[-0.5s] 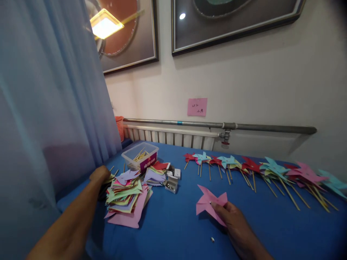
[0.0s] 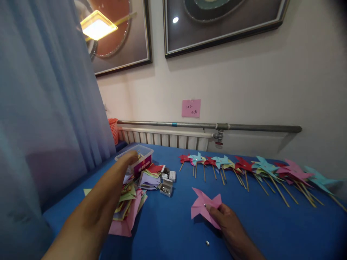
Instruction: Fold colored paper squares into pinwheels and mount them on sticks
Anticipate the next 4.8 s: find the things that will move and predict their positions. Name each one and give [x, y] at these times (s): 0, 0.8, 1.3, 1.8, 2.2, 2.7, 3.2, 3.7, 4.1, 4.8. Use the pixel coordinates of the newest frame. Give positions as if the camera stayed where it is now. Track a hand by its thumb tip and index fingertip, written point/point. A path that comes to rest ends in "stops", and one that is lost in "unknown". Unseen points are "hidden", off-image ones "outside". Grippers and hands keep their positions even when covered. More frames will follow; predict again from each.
pink paper pinwheel: [205, 206] [207, 207] [207, 206] [211, 204] stops
wooden stick: hidden [173, 170] [194, 198] hidden hidden hidden hidden hidden hidden hidden
right hand: [204, 203]/[202, 203] [205, 203]/[205, 204] [204, 203]/[205, 203] [209, 201]/[208, 199] [210, 201]/[208, 199] [211, 202]/[210, 199] [210, 201]/[208, 200] stops

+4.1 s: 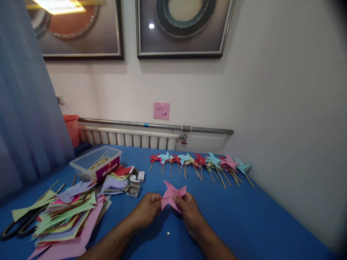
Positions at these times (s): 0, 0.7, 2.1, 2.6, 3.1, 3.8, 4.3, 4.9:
pink paper pinwheel: [173, 196] [173, 196] [174, 195] [173, 196] [173, 196] [174, 196] [175, 196] [169, 185]
left hand: [166, 203]/[160, 209] [170, 201]/[161, 209] [172, 200]/[162, 209] [173, 199]/[162, 209] [174, 200]/[162, 209] [172, 201]/[162, 210] [169, 201]/[162, 209] [167, 200]/[158, 204]

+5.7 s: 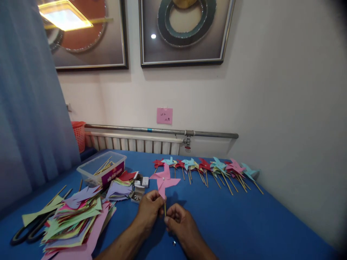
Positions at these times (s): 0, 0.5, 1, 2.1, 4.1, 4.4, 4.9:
pink paper pinwheel: [164, 179] [160, 177] [158, 179] [215, 166] [210, 166] stops
wooden stick: [164, 202] [164, 202] [164, 202] [221, 179] hidden hidden hidden
pink paper square with slits: [90, 241] [90, 241] [90, 241] [90, 241] [90, 241] [90, 241] [88, 229]
left hand: [167, 195]/[162, 202] [166, 194]/[162, 200] [168, 194]/[164, 201] [171, 202]/[166, 208] [157, 249]/[157, 259] unknown
right hand: [165, 218]/[168, 217] [168, 217]/[168, 220] [171, 215]/[169, 220] [227, 185]/[224, 187] [169, 210]/[175, 227] [169, 211]/[175, 227] [167, 212]/[175, 228]

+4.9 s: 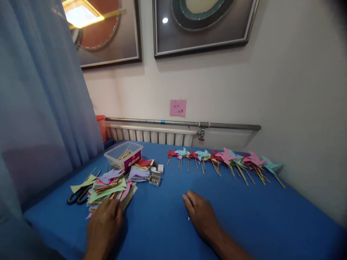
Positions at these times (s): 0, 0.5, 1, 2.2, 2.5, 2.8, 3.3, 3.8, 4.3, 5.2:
pink paper square with slits: [124, 195] [115, 195] [126, 196] [123, 206] [123, 206] [123, 206] [123, 206] [122, 195] [125, 199] [113, 185]
stack of colored paper: [108, 188] [108, 184] [108, 187] [107, 188] [107, 188] [107, 188] [107, 188] [108, 182] [104, 185] [109, 175]
left hand: [118, 201]/[119, 206] [113, 190]/[114, 193] [120, 205]/[121, 203] [108, 204]/[109, 203] [106, 197]/[107, 198] [109, 201]/[109, 198] [119, 215]/[119, 202] [116, 189]/[116, 188] [116, 202]/[117, 191] [107, 180]/[105, 188]

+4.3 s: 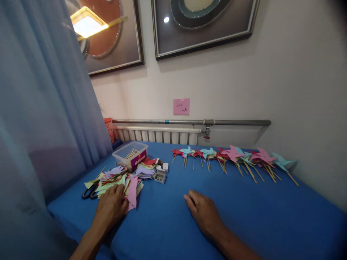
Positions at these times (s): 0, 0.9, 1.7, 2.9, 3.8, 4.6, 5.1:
pink paper square with slits: [131, 194] [120, 182] [122, 193] [128, 196] [128, 196] [130, 194] [128, 197]
stack of colored paper: [113, 182] [117, 173] [115, 178] [113, 185] [113, 185] [113, 185] [114, 181]
left hand: [123, 198]/[124, 188] [115, 178]/[114, 185] [121, 180]/[119, 187] [135, 212]/[137, 205] [102, 203]/[105, 203] [122, 202]/[125, 199] [128, 191]/[129, 194]

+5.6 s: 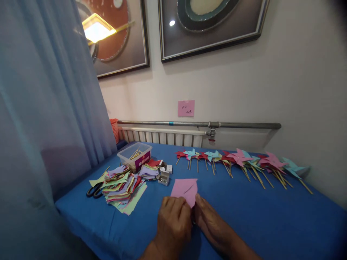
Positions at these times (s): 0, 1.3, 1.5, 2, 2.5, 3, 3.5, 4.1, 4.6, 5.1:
pink paper square with slits: [184, 194] [195, 186] [195, 185] [193, 187] [193, 189] [195, 188] [195, 189] [199, 191] stops
left hand: [186, 208]/[191, 211] [189, 182]/[184, 184] [188, 181]/[184, 184] [189, 185]/[182, 183] [188, 181]/[185, 182] [188, 180]/[183, 184] [185, 178]/[182, 180] [186, 186]/[194, 188] [191, 191]/[195, 186] [190, 188]/[196, 190]
right hand: [194, 192]/[184, 199] [203, 180]/[197, 178] [201, 182]/[195, 180] [197, 188]/[198, 180] [202, 180]/[195, 182] [202, 183]/[194, 178] [200, 184]/[194, 182] [199, 185]/[194, 183] [199, 186]/[199, 183] [200, 185]/[198, 183]

